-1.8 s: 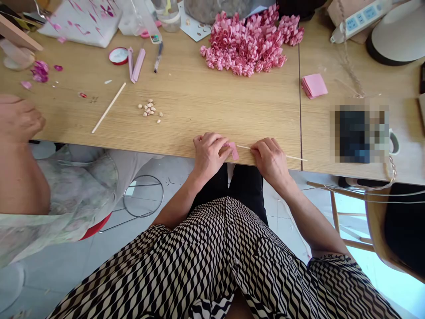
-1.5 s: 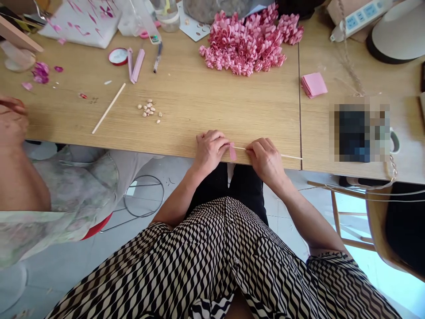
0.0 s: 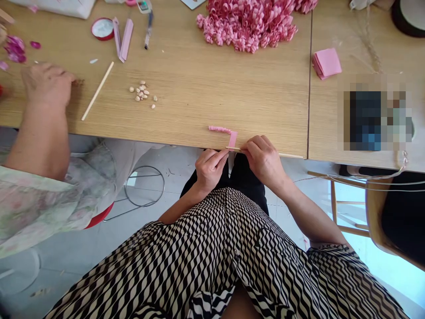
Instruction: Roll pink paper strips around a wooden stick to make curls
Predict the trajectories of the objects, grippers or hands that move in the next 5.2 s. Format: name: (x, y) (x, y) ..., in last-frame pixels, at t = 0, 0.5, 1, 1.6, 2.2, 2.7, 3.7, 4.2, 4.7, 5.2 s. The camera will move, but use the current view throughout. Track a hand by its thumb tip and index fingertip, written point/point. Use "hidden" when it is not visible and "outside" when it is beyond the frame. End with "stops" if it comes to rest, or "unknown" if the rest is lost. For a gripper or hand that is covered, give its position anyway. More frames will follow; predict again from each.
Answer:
left hand: (226, 154)/(229, 151) (226, 154)/(229, 149) (233, 156)/(231, 146) (236, 154)/(232, 140) (235, 155)/(231, 138) (234, 153)/(232, 136) (227, 149)/(228, 138) (234, 149)/(237, 137) stops
right hand: (245, 148)/(241, 153) (245, 148)/(242, 154) (247, 148)/(241, 154) (251, 146)/(243, 145) (250, 148)/(243, 147) (248, 148)/(243, 148) (245, 147)/(243, 153) (248, 143)/(243, 145) stops

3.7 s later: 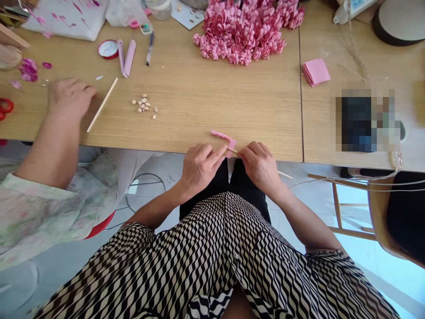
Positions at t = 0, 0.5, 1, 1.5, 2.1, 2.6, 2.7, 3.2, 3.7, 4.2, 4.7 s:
thin wooden stick: (260, 163) (262, 158) (261, 160) (263, 158) (262, 159) (263, 158) (264, 154) (264, 149) (263, 150) (264, 149) (264, 146)
left hand: (224, 154)/(226, 144) (232, 155)/(234, 143) (234, 157)/(234, 144) (234, 155)/(234, 142) stops
right hand: (242, 152)/(240, 158) (245, 148)/(240, 151) (246, 147)/(240, 147) (245, 149)/(241, 149) (243, 149)/(242, 151) (244, 147)/(244, 152) (245, 146)/(244, 151) (245, 144)/(245, 149) stops

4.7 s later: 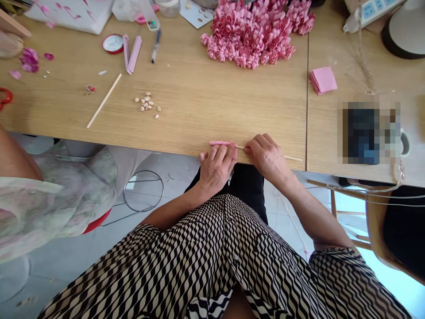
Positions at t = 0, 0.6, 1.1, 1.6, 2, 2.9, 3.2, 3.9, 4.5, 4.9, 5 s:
thin wooden stick: (267, 152) (270, 154) (272, 154) (272, 153) (272, 155) (276, 155) (277, 157) (275, 153) (277, 151) (279, 154) (278, 155)
partly curled pink paper strip: (224, 143) (227, 139) (230, 137) (238, 148) stops
left hand: (236, 159)/(236, 144) (238, 159)/(237, 144) (243, 160)/(239, 143) (240, 142)/(239, 144) stops
right hand: (248, 146)/(246, 151) (251, 147)/(247, 149) (251, 145)/(248, 149) (252, 144)/(249, 149) (251, 147)/(249, 150) (255, 148)/(251, 150) (258, 150)/(254, 152) (254, 148)/(250, 151) (254, 146)/(250, 149) (259, 149)/(255, 152) (257, 150)/(254, 153)

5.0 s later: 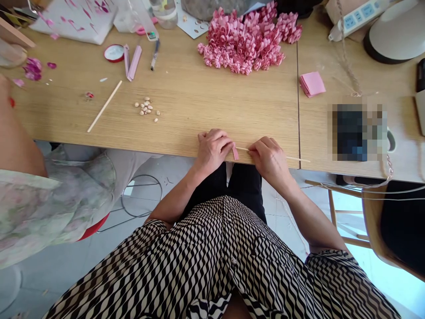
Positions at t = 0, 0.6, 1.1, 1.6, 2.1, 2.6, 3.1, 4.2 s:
thin wooden stick: (273, 154) (272, 154) (269, 157) (265, 159) (263, 162) stops
partly curled pink paper strip: (234, 150) (233, 149) (231, 149) (228, 146) (224, 145) stops
left hand: (235, 143)/(233, 144) (235, 144)/(233, 142) (234, 143)/(232, 145) (222, 147)/(225, 143) (227, 166)/(230, 163) (227, 165)/(231, 159) (234, 169)/(232, 156) (236, 168)/(232, 149)
right hand: (253, 150)/(250, 153) (251, 152)/(248, 155) (248, 153)/(246, 157) (246, 156)/(242, 161) (245, 159)/(242, 163) (245, 158)/(242, 164) (245, 157)/(240, 162) (247, 152)/(242, 153)

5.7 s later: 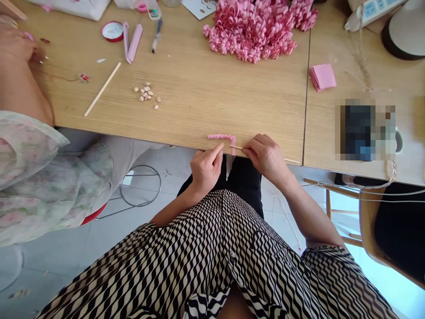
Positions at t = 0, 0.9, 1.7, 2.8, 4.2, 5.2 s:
thin wooden stick: (264, 154) (243, 151) (243, 150) (267, 157) stops
left hand: (221, 150)/(223, 144) (232, 154)/(235, 146) (236, 156)/(237, 142) (238, 152)/(239, 139) stops
right hand: (245, 147)/(244, 152) (237, 140)/(233, 141) (239, 139)/(237, 143) (247, 147)/(245, 149) (249, 144)/(245, 145) (250, 143)/(245, 143)

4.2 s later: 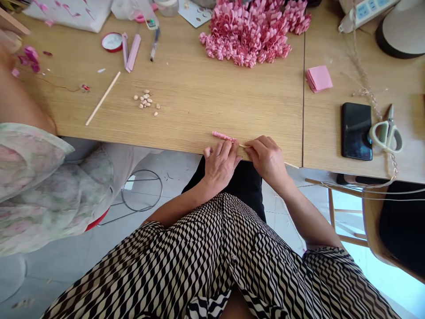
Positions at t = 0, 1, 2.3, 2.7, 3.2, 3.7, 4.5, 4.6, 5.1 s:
thin wooden stick: (267, 156) (266, 157) (268, 153) (269, 152) (276, 154) (268, 153) (270, 156) stops
partly curled pink paper strip: (224, 137) (225, 138) (232, 151) (232, 150) stops
left hand: (239, 158)/(238, 142) (239, 157)/(238, 143) (237, 141)/(234, 144) (238, 142)/(234, 142) (237, 141)/(236, 139) stops
right hand: (247, 148)/(243, 148) (248, 147)/(244, 146) (247, 145)/(245, 150) (247, 144)/(244, 148) (259, 147)/(254, 150) (250, 148)/(244, 150) (254, 147)/(249, 150) (256, 148)/(251, 151) (251, 149)/(248, 152)

